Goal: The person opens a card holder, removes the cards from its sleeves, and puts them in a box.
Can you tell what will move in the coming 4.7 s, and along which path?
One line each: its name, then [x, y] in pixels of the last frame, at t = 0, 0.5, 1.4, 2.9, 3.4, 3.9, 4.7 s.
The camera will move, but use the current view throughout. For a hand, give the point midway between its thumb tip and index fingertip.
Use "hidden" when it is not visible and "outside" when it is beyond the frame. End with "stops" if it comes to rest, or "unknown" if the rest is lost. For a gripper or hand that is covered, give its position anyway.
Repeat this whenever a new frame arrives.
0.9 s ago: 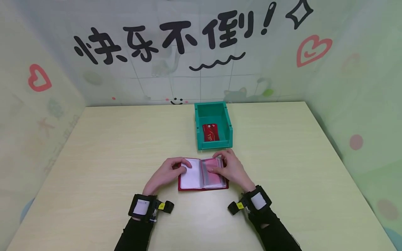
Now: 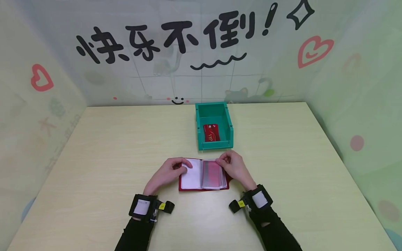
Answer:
red VIP card: [211, 174] [210, 171] [192, 174] [193, 173] [194, 172] [194, 174] [195, 176]
right hand: [216, 159] [215, 156] [198, 169] [199, 167] [200, 166] [197, 170] [199, 170]

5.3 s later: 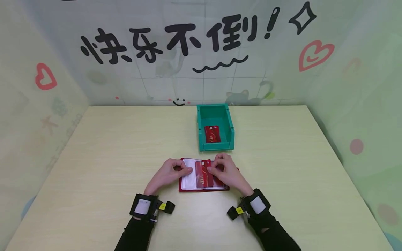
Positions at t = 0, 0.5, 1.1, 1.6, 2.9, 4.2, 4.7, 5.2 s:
red VIP card: [204, 174] [215, 153] [216, 129] [213, 134] stops
right hand: [208, 168] [217, 149] [217, 119] [212, 123] [203, 160] [210, 164] stops

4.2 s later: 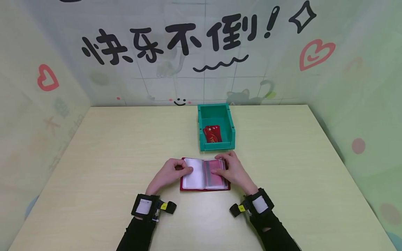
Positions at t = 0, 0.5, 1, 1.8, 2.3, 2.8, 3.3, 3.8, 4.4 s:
red VIP card: [214, 173] [214, 173] [214, 173] [197, 171] stops
right hand: [211, 163] [212, 163] [214, 163] [202, 166] [199, 171] [202, 170] stops

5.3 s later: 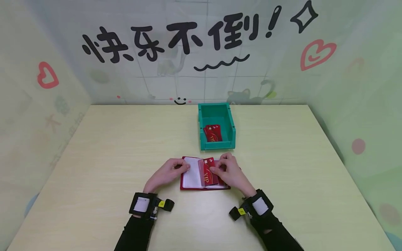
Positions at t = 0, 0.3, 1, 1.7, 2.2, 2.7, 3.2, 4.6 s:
red VIP card: [208, 172] [215, 167] [220, 131] [215, 132] stops
right hand: [211, 168] [217, 162] [220, 123] [213, 126] [212, 125] [208, 128] [206, 166] [212, 163]

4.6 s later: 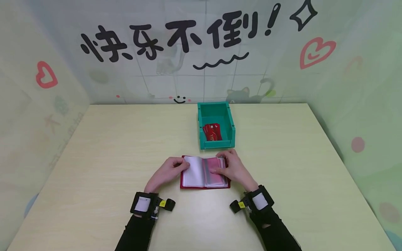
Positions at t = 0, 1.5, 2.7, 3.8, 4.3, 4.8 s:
red VIP card: [214, 171] [206, 169] [196, 170] [199, 173] [202, 172] [206, 172]
right hand: [212, 162] [208, 163] [201, 167] [204, 169] [204, 171] [206, 171]

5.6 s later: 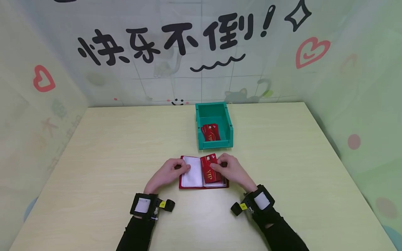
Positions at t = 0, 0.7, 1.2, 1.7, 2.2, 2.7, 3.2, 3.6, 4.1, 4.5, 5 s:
red VIP card: [211, 168] [216, 144] [215, 129] [209, 132] [208, 134] [211, 132] stops
right hand: [211, 165] [216, 143] [215, 121] [209, 123] [209, 129] [205, 132] [207, 163] [211, 162] stops

